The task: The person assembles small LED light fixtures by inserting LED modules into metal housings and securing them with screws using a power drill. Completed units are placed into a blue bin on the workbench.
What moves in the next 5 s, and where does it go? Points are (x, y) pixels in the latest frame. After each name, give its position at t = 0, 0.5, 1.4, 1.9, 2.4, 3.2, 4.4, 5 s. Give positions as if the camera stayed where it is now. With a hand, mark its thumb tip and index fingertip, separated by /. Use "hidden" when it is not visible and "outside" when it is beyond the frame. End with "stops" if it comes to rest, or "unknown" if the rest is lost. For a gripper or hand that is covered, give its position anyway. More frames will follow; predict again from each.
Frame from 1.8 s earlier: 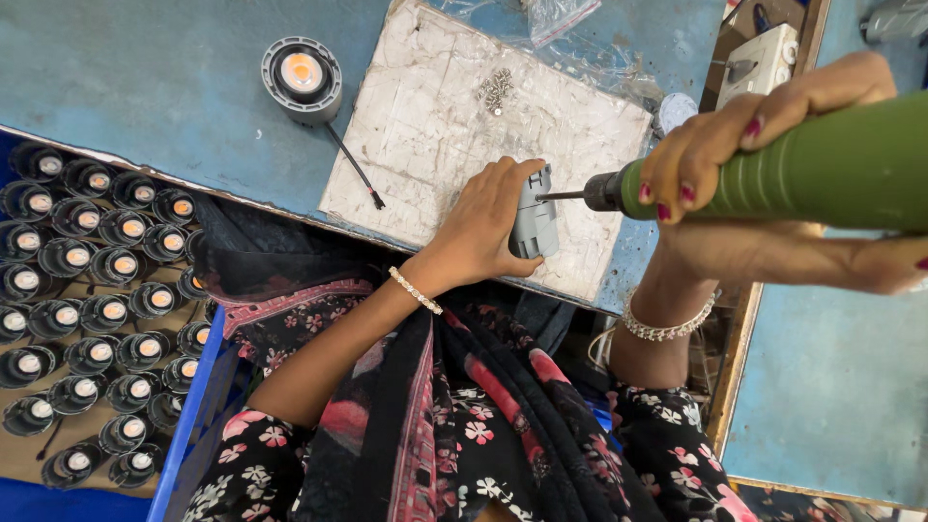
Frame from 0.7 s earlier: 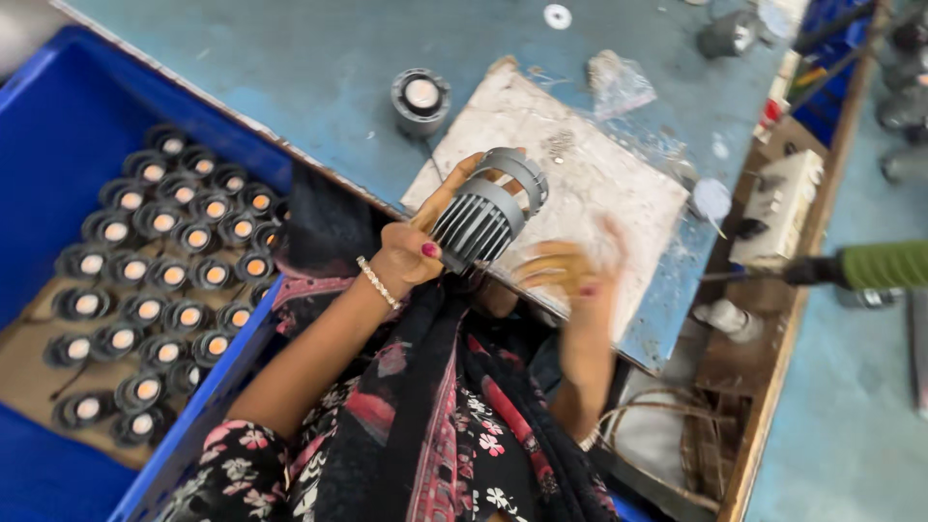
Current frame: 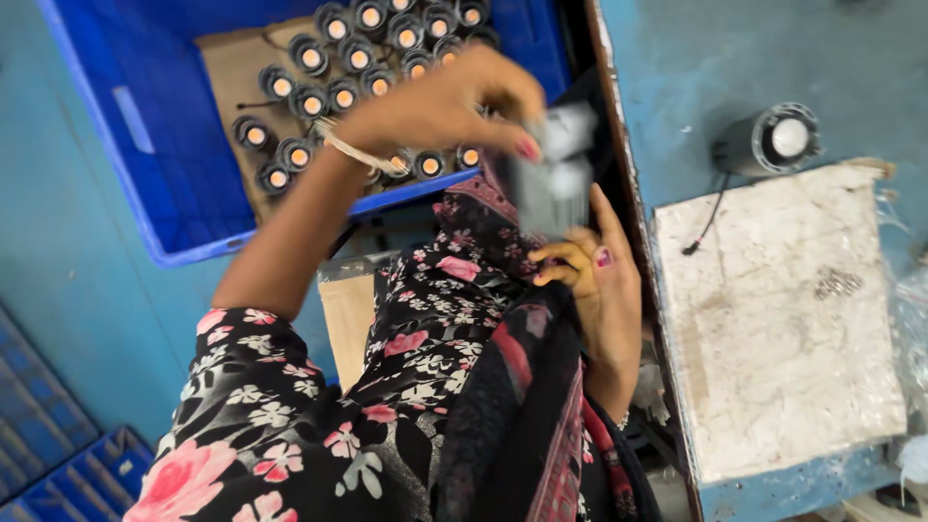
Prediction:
assembled gray LED fixture: (552, 170) (254, 41) (262, 73) (269, 85) (257, 94) (295, 59) stops
finned LED module with wire: (768, 141) (768, 141) (768, 141) (768, 141) (768, 141) (768, 141) (819, 302) (914, 328)
gray ring-shaped housing: hidden hidden hidden hidden hidden hidden outside (813, 344)
left hand: (526, 160)/(523, 144) (273, 48)/(252, 39) (279, 82)/(269, 79) (287, 81)/(280, 82) (285, 85)/(275, 86) outside outside (763, 338)/(748, 351)
right hand: (608, 250)/(592, 204) (838, 342)/(822, 321) (817, 385)/(790, 366) (813, 409)/(791, 384) (814, 397)/(787, 371) (844, 136)/outside (808, 302)/(907, 337) (821, 389)/(917, 342)

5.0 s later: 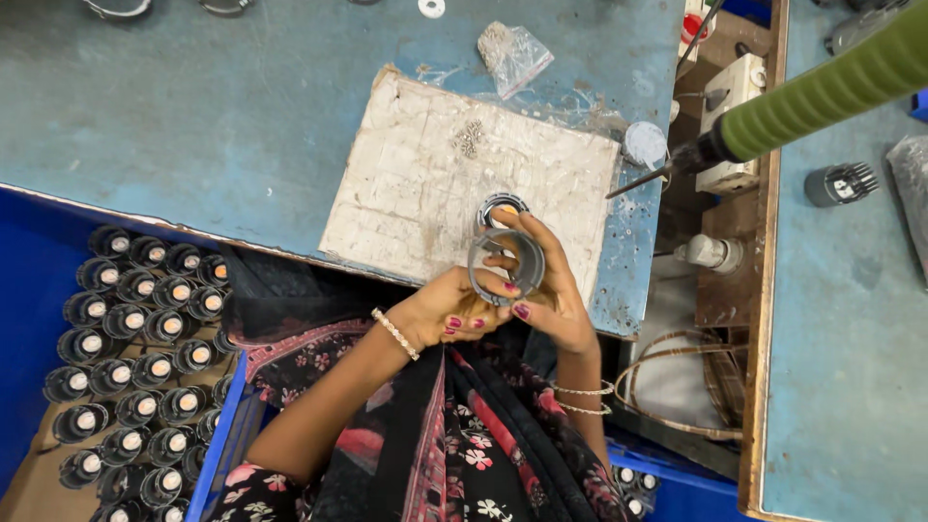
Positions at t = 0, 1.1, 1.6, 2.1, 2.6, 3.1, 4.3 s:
gray ring-shaped housing: (506, 267) (582, 236) (525, 221) (520, 228) (528, 232) stops
left hand: (503, 283)/(506, 299) (498, 263)/(491, 169) (504, 266)/(491, 173) (507, 266)/(496, 178) (508, 267)/(506, 182) (508, 267)/(510, 185) outside
right hand: (515, 305)/(525, 211) (567, 257)/(581, 202) (496, 258)/(532, 179) (495, 266)/(526, 190) (504, 266)/(537, 195) (505, 264)/(539, 195) (501, 258)/(540, 191)

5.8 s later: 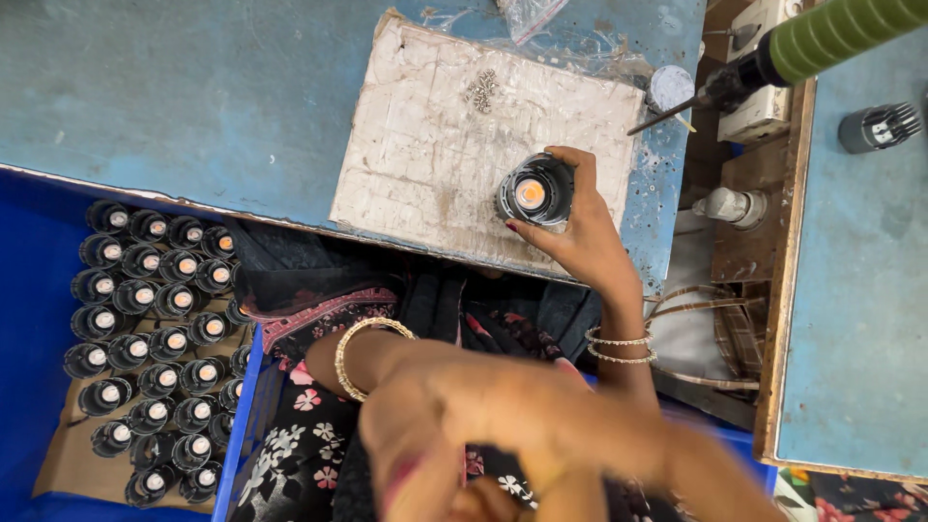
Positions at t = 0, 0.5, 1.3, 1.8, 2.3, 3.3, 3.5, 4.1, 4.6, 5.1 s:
finned LED module with wire: (528, 196) (527, 197) (530, 193) (532, 193) (528, 198) (524, 201) (526, 201) (526, 202) (515, 202) (527, 216)
left hand: (562, 373)/(596, 383) (524, 397)/(562, 405) outside/(719, 517) (539, 448)/(650, 435) (522, 429)/(609, 433) (568, 412)/(633, 419) (572, 418)/(635, 429) (504, 248)/(529, 186) (519, 241)/(501, 135) (540, 234)/(483, 160)
right hand: (510, 225)/(555, 153) (509, 224)/(553, 151) (514, 223)/(561, 150) (514, 223)/(561, 151) (512, 225)/(555, 155) (508, 227)/(551, 158) (508, 228)/(552, 159) (516, 234)/(550, 157) (513, 240)/(539, 153) (504, 254)/(578, 157)

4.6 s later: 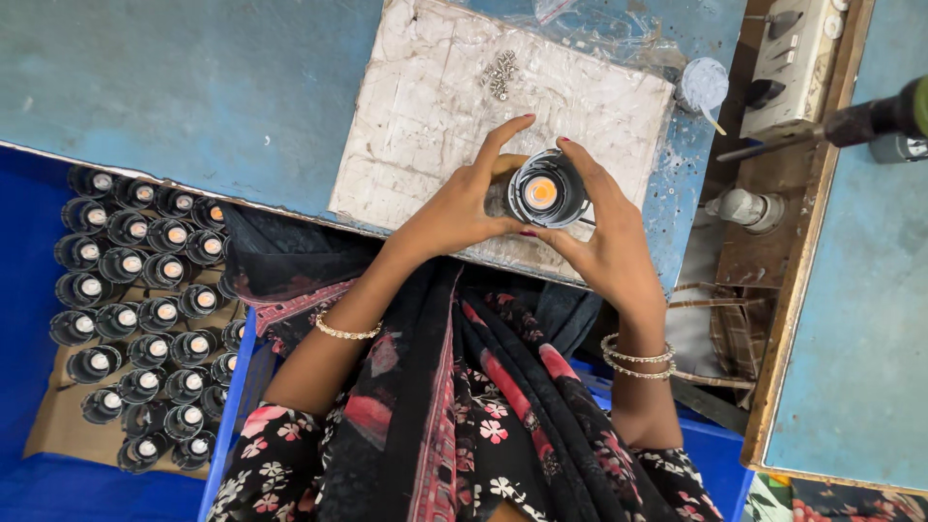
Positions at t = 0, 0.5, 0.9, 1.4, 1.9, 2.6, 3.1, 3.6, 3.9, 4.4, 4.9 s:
finned LED module with wire: (534, 194) (546, 211) (528, 233) (524, 233) (521, 232) (531, 219) (531, 217) (521, 229) stops
gray ring-shaped housing: (551, 188) (553, 165) (526, 191) (518, 191) (516, 190) (524, 176) (520, 178) (506, 191) stops
left hand: (534, 236)/(525, 119) (558, 231)/(502, 145) (526, 193)/(523, 185) (516, 201)/(510, 205) (517, 196)/(504, 207) (541, 170)/(522, 178) (535, 172)/(527, 190) (510, 189)/(506, 201) (505, 198)/(502, 202) stops
right hand: (528, 235)/(566, 144) (518, 249)/(609, 153) (506, 269)/(558, 161) (502, 267)/(549, 160) (506, 258)/(518, 220) (537, 236)/(558, 186) (541, 237)/(557, 187) (519, 253)/(506, 227) (504, 266)/(494, 244) (489, 267)/(501, 228) (497, 254)/(555, 186)

